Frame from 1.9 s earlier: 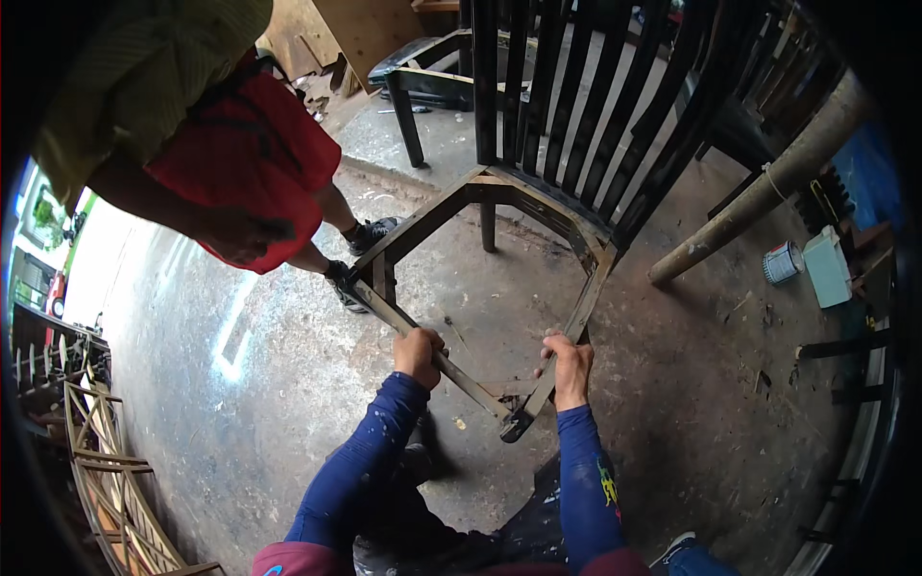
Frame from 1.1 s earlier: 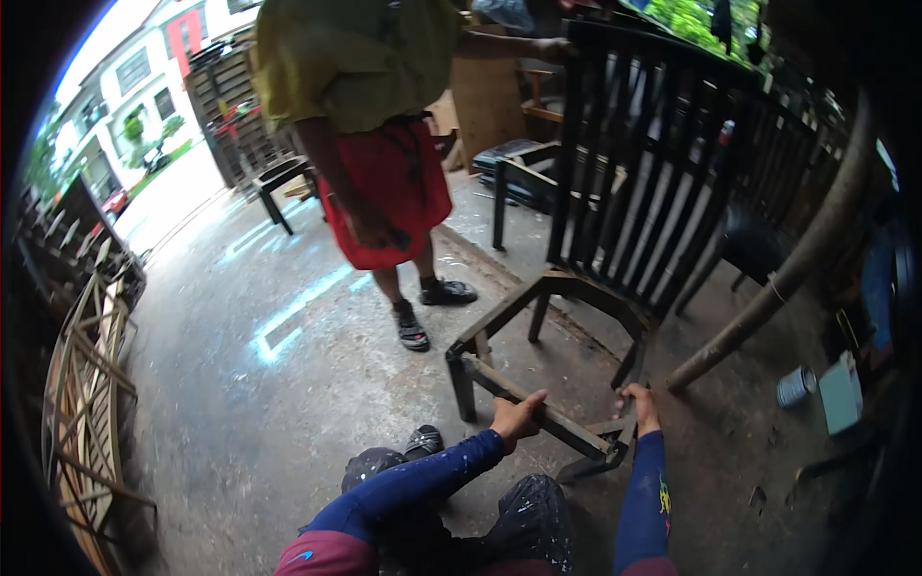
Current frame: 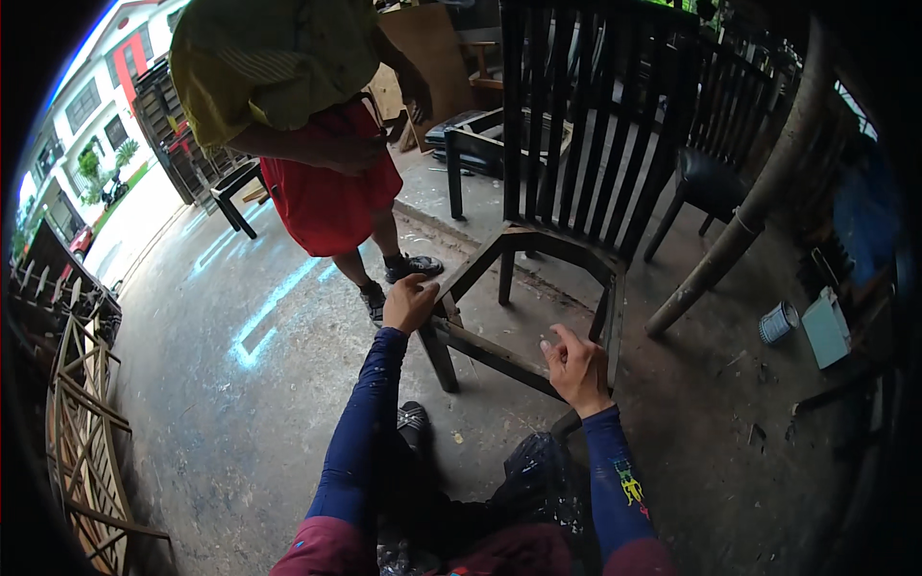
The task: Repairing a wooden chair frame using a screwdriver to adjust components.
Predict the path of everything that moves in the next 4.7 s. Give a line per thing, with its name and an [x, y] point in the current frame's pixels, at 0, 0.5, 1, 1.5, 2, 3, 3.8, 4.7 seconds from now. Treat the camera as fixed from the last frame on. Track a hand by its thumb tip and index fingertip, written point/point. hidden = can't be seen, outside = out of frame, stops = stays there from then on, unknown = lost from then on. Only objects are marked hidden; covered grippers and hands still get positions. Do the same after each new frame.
left hand: [436, 285]/[421, 275] [427, 312]/[423, 313] stops
right hand: [548, 338]/[557, 330] [531, 361]/[546, 365] [529, 360]/[543, 364] [532, 361]/[540, 353] [532, 361]/[539, 352] [529, 363]/[539, 347] [533, 361]/[542, 357] [530, 364]/[539, 355]

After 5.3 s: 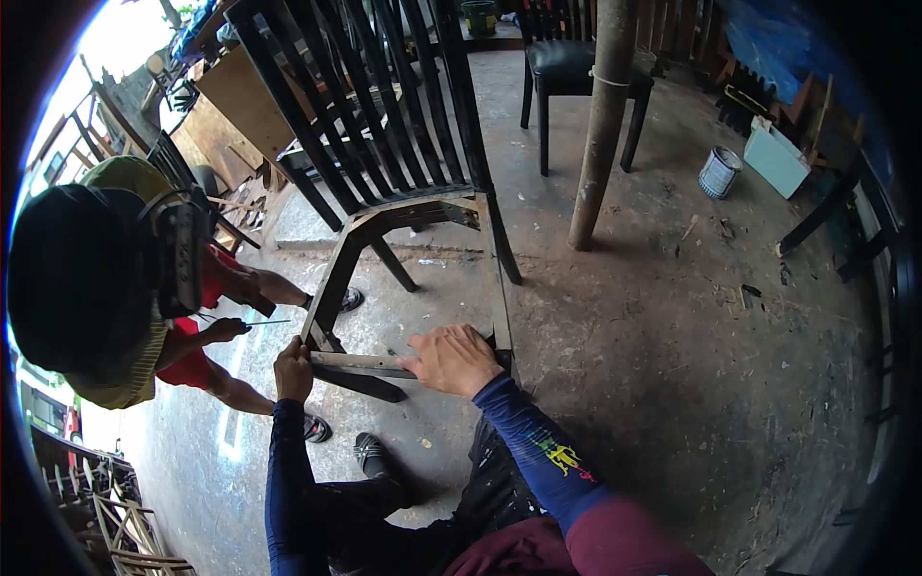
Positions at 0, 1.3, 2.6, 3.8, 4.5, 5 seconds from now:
black slat-back wooden chair frame without seat: [415, 203] [408, 209] [401, 253] [414, 232] [416, 243] [412, 243]
left hand: [302, 347]/[301, 336] [307, 344]/[307, 345] [457, 424]/[448, 413] [367, 269]/[365, 263] [374, 287]/[370, 282] [373, 288]/[367, 283]
right hand: [407, 359]/[429, 352] [408, 360]/[422, 344] [615, 325]/[597, 325] [584, 281]/[602, 257] [574, 425]/[445, 444] [552, 444]/[468, 484]

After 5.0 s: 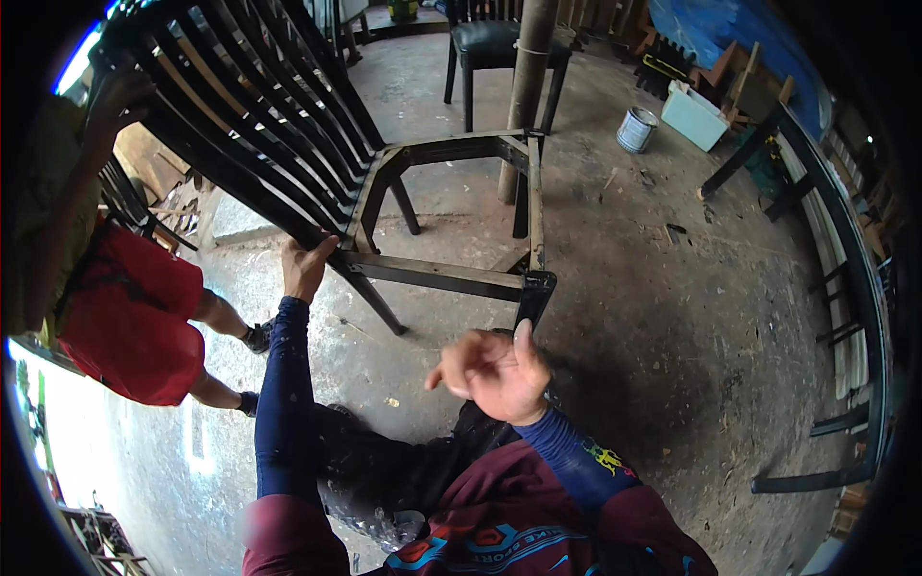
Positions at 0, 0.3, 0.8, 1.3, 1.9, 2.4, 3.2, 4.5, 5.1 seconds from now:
black slat-back wooden chair frame without seat: [367, 194] [368, 195] [370, 186] [367, 186] [364, 188] [350, 196] [348, 202] [353, 202] [359, 194]
left hand: [334, 238]/[327, 237] [314, 223]/[305, 220] [305, 219]/[298, 218] [298, 220]/[292, 216] [295, 221]/[289, 213] [300, 221]/[290, 215] [310, 220]/[295, 208] [306, 220]/[294, 210] [309, 230]/[298, 219]
right hand: [529, 320]/[464, 372] [535, 248]/[547, 240] [518, 241]/[548, 218] [516, 249]/[541, 223] [517, 249]/[539, 225] [522, 246]/[538, 223] [529, 299]/[519, 304] [540, 298]/[530, 300] [536, 310]/[532, 297]

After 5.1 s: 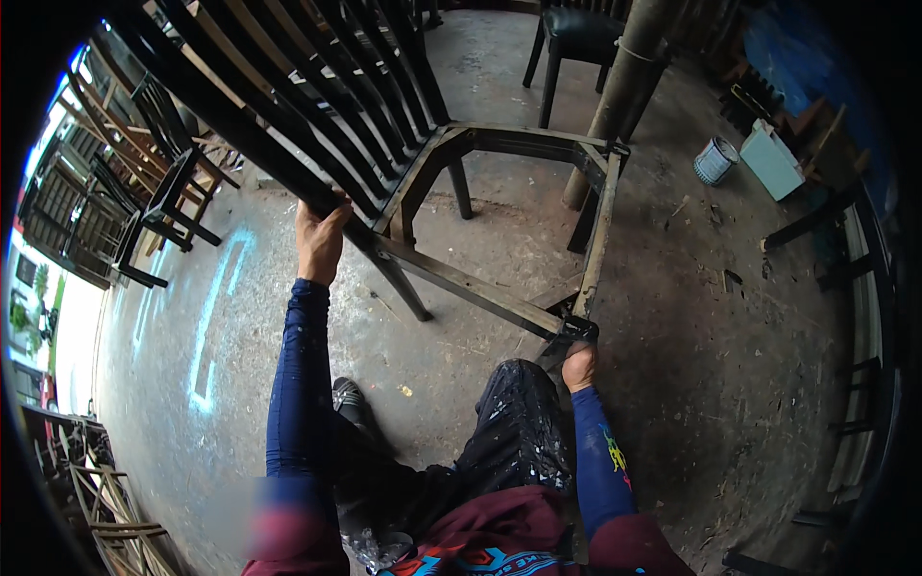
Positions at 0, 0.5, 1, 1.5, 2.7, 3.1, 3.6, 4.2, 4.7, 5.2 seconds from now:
right hand: [577, 336]/[576, 321] [565, 333]/[565, 329] [554, 327]/[550, 326] [556, 327]/[550, 326] [562, 337]/[559, 334] stops

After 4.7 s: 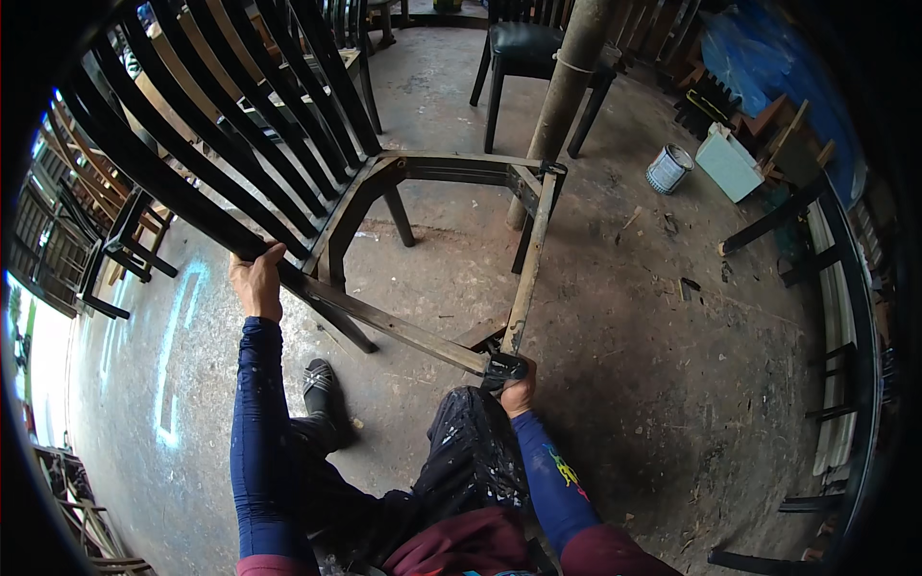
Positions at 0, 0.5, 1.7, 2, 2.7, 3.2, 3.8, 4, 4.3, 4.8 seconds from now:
black slat-back wooden chair frame without seat: [346, 202] [343, 204] [344, 208] [341, 205] [341, 208] [496, 232] [675, 259] [675, 255] [682, 260] [681, 262]
left hand: [277, 245]/[268, 240] [279, 244]/[267, 240] [289, 240]/[284, 238] [297, 246]/[286, 241] [294, 241]/[286, 234] [430, 256]/[427, 252] [620, 223]/[621, 210] [613, 216]/[611, 204] [618, 254]/[584, 204] [598, 275]/[581, 219]
right hand: [504, 366]/[504, 357] [505, 366]/[506, 356] [510, 363]/[499, 362] [502, 366]/[494, 365] [525, 243]/[522, 249] [641, 377]/[643, 367] [670, 430]/[681, 438] [675, 423]/[683, 435] [686, 423]/[693, 437] [688, 424]/[676, 419]

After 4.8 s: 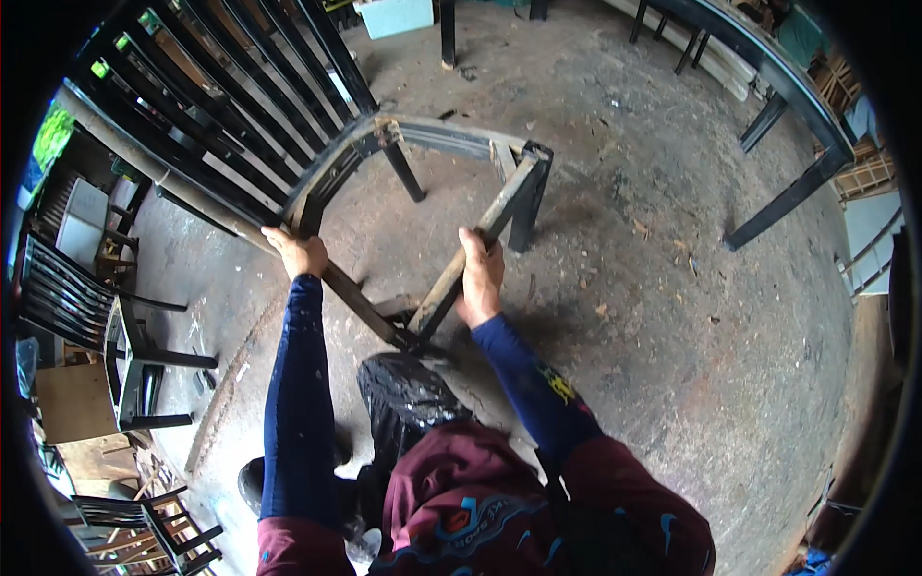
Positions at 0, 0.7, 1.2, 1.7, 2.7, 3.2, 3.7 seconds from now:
black slat-back wooden chair frame without seat: [331, 158] [318, 167] [313, 168] [305, 186] [309, 180] [318, 182] [323, 178]
left hand: [313, 236]/[264, 229] [155, 111]/[127, 132] [156, 111]/[132, 130] [162, 108]/[142, 118] [171, 104]/[151, 122] [300, 287]/[295, 278] [308, 386]/[302, 380]
right hand: [469, 232]/[472, 235] [477, 233]/[480, 237] [477, 235]/[478, 239] [480, 228]/[482, 244] [489, 239]/[486, 237] [511, 214]/[556, 186] [356, 281]/[334, 230]

